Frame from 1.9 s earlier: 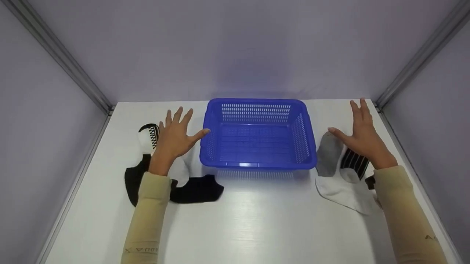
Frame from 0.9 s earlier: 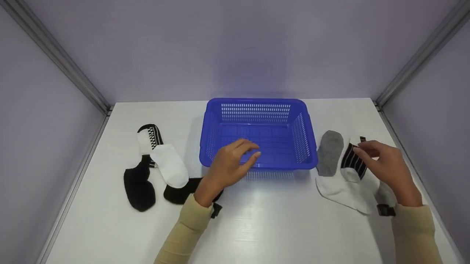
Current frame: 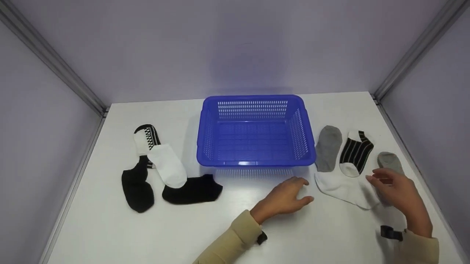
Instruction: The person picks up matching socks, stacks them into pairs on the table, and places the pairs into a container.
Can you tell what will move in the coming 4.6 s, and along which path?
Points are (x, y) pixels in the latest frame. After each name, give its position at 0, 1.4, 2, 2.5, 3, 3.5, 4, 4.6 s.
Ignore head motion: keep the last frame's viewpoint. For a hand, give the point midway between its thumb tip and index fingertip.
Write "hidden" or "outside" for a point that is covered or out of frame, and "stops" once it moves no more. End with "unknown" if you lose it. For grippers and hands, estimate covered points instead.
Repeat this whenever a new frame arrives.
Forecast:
white ankle sock: (345, 189) (318, 200) (296, 190) (274, 196) (261, 197) (257, 198) (264, 198) (263, 197)
left hand: (309, 188) (293, 190) (277, 184) (250, 186) (239, 188) (241, 188) (254, 196) (249, 197)
right hand: (368, 172) (333, 191) (311, 183) (293, 185) (284, 185) (276, 198) stops

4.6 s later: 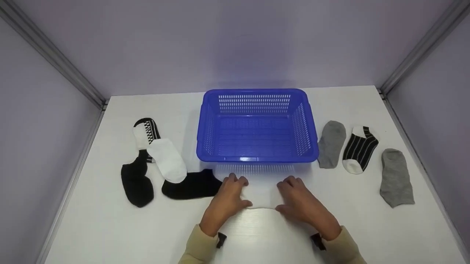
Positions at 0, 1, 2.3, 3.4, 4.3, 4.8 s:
white ankle sock: (264, 195) (288, 203) stops
white ankle sock: (168, 160) (168, 160) (168, 160) (169, 156) (188, 163) (220, 173)
left hand: (249, 193) (235, 182) (152, 154) (160, 146) (174, 153) (207, 167)
right hand: (278, 196) (261, 191) (189, 180) (181, 169) (209, 169) (243, 178)

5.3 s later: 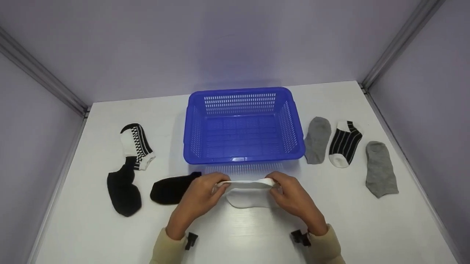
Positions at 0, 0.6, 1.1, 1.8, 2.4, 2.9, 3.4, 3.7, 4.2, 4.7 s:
white ankle sock: (248, 183) (255, 194) (258, 192) (249, 191) (247, 187) (253, 180) (257, 186) (259, 185) (257, 195) (259, 199)
left hand: (230, 182) (239, 198) (250, 191) (256, 184) (243, 173) (240, 177) (233, 188) (235, 185) (232, 190) (235, 202)
right hand: (269, 184) (280, 186) (277, 182) (257, 182) (255, 196) (272, 182) (283, 179) (281, 175) (279, 185) (279, 186)

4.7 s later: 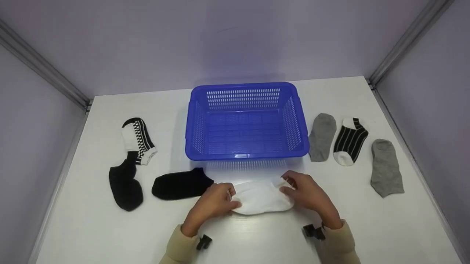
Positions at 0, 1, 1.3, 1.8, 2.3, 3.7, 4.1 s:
white ankle sock: (261, 197) (261, 186) (259, 186) (260, 184) (259, 177) (253, 124) (251, 107)
left hand: (237, 199) (242, 187) (236, 186) (239, 179) (236, 171) (223, 119) (225, 102)
right hand: (281, 183) (281, 177) (285, 181) (281, 176) (281, 167) (278, 117) (277, 102)

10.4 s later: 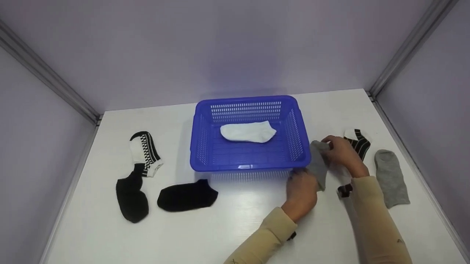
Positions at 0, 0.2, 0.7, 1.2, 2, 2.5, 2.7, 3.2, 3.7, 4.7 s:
gray ankle sock: (317, 165) (317, 169) (305, 196) (268, 201) (261, 201) (264, 200) (264, 200) (262, 204) (265, 200) (257, 199)
left hand: (307, 179) (306, 186) (287, 194) (249, 193) (239, 193) (244, 199) (242, 195) (240, 195) (255, 192) (250, 183)
right hand: (322, 146) (326, 151) (314, 181) (291, 198) (281, 195) (286, 196) (287, 192) (287, 197) (279, 190) (271, 202)

